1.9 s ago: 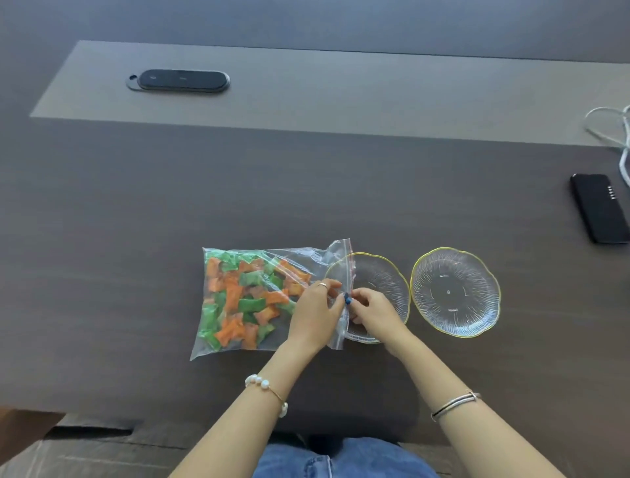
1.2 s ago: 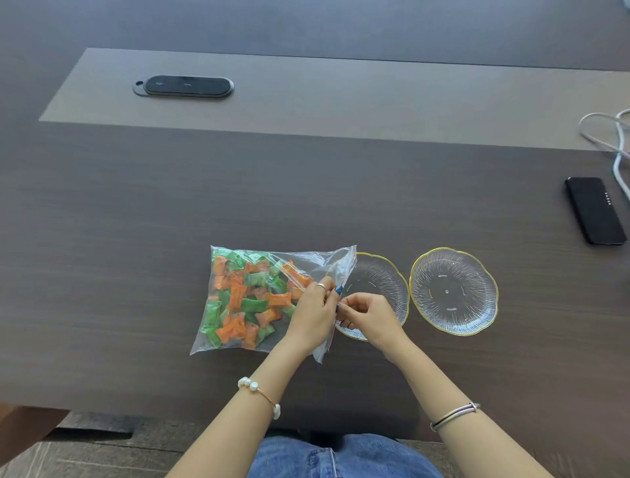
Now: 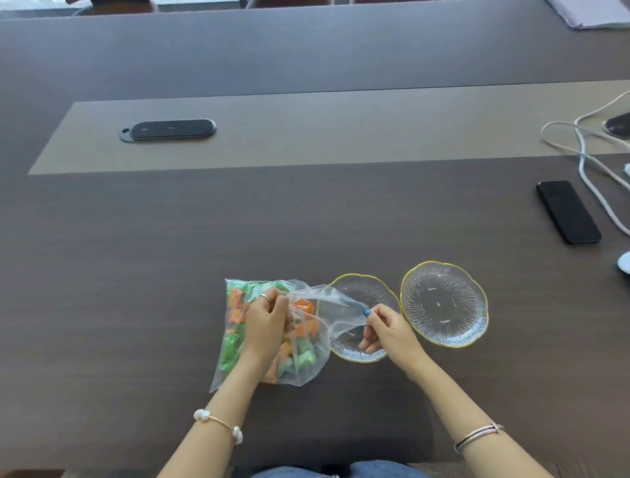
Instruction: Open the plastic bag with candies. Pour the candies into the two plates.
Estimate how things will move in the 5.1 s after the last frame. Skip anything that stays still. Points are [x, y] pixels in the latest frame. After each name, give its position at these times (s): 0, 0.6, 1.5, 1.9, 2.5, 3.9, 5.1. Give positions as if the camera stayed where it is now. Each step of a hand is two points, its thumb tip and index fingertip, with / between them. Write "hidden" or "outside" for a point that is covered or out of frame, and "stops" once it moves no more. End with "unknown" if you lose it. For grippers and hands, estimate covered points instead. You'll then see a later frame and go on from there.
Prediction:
clear plastic zip bag: [287, 328] [285, 329] [274, 332] [275, 331] [264, 310] [234, 304] [259, 313]
orange and green wrapped candies: [276, 330] [274, 334] [258, 334] [265, 333] [258, 317] [255, 309] [283, 319]
left hand: [286, 298]/[282, 310] [274, 319]/[265, 306] [245, 321]/[235, 322] [239, 308]/[241, 317] [224, 268]/[225, 279] [178, 261]/[173, 275] [194, 251]/[191, 269]
right hand: [367, 314]/[368, 326] [363, 337]/[361, 325] [284, 333]/[286, 329] [298, 317]/[301, 316] [340, 290]/[333, 286] [315, 272]/[314, 272] [362, 300]/[359, 299]

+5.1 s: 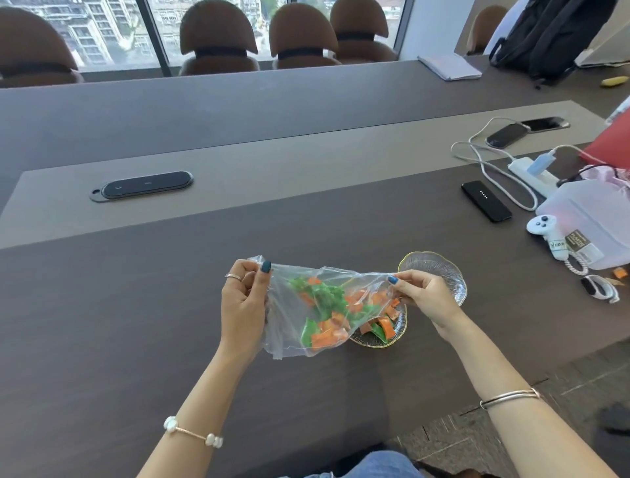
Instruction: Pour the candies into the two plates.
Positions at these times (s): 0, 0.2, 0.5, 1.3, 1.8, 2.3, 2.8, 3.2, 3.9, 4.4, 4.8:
clear plastic zip bag: [320, 306] [313, 306] [308, 306] [314, 302] [363, 291] [421, 277] [441, 249] [445, 247] [446, 243] [436, 242] [402, 289]
orange and green wrapped candies: [335, 310] [335, 310] [337, 309] [356, 306] [373, 296] [390, 294] [421, 281] [435, 282] stops
left hand: [265, 263]/[265, 278] [255, 264]/[255, 282] [248, 267]/[247, 284] [245, 273]/[247, 288] [293, 271]/[296, 284] [369, 257]/[371, 258] [440, 204]/[437, 200] [444, 206]/[440, 201] [438, 206]/[436, 203] [386, 230]/[383, 229] [352, 290]/[342, 274]
right hand: [390, 280]/[387, 281] [385, 275]/[382, 276] [383, 273]/[380, 273] [401, 260]/[396, 261] [446, 237]/[442, 238] [484, 242]/[477, 242] [478, 244]/[474, 245] [485, 240]/[484, 238] [494, 234]/[489, 233] [502, 220]/[501, 216] [456, 271]/[457, 271]

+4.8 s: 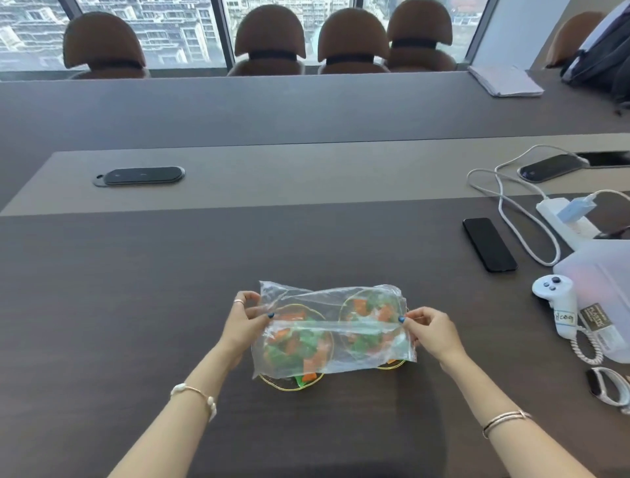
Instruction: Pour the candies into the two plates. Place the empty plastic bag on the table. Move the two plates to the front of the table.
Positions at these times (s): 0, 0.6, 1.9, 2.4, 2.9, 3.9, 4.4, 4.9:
clear plastic zip bag: [333, 330] [338, 330] [162, 340] [148, 340] [148, 340] [148, 340] [148, 340] hidden
gold-rimmed glass plate: [293, 348] [293, 348] [293, 348] [293, 348] [293, 348] [296, 320] [280, 220] [266, 165]
gold-rimmed glass plate: [375, 329] [375, 329] [375, 329] [375, 329] [375, 329] [371, 315] [346, 230] [327, 172]
orange and green wrapped candies: [373, 327] [373, 327] [373, 327] [373, 327] [373, 327] [371, 315] [346, 231] [327, 172]
left hand: [270, 319]/[260, 300] [275, 311]/[271, 294] [80, 327]/[53, 308] [257, 305]/[256, 294] [318, 316]/[320, 310] [263, 337]/[266, 331] [255, 237]/[256, 235] [249, 182]/[254, 187]
right hand: [403, 323]/[405, 323] [406, 328]/[409, 332] [196, 324]/[208, 326] [298, 308]/[303, 311] [381, 313]/[384, 317] [400, 334]/[398, 319] [364, 244]/[365, 237] [337, 180]/[344, 178]

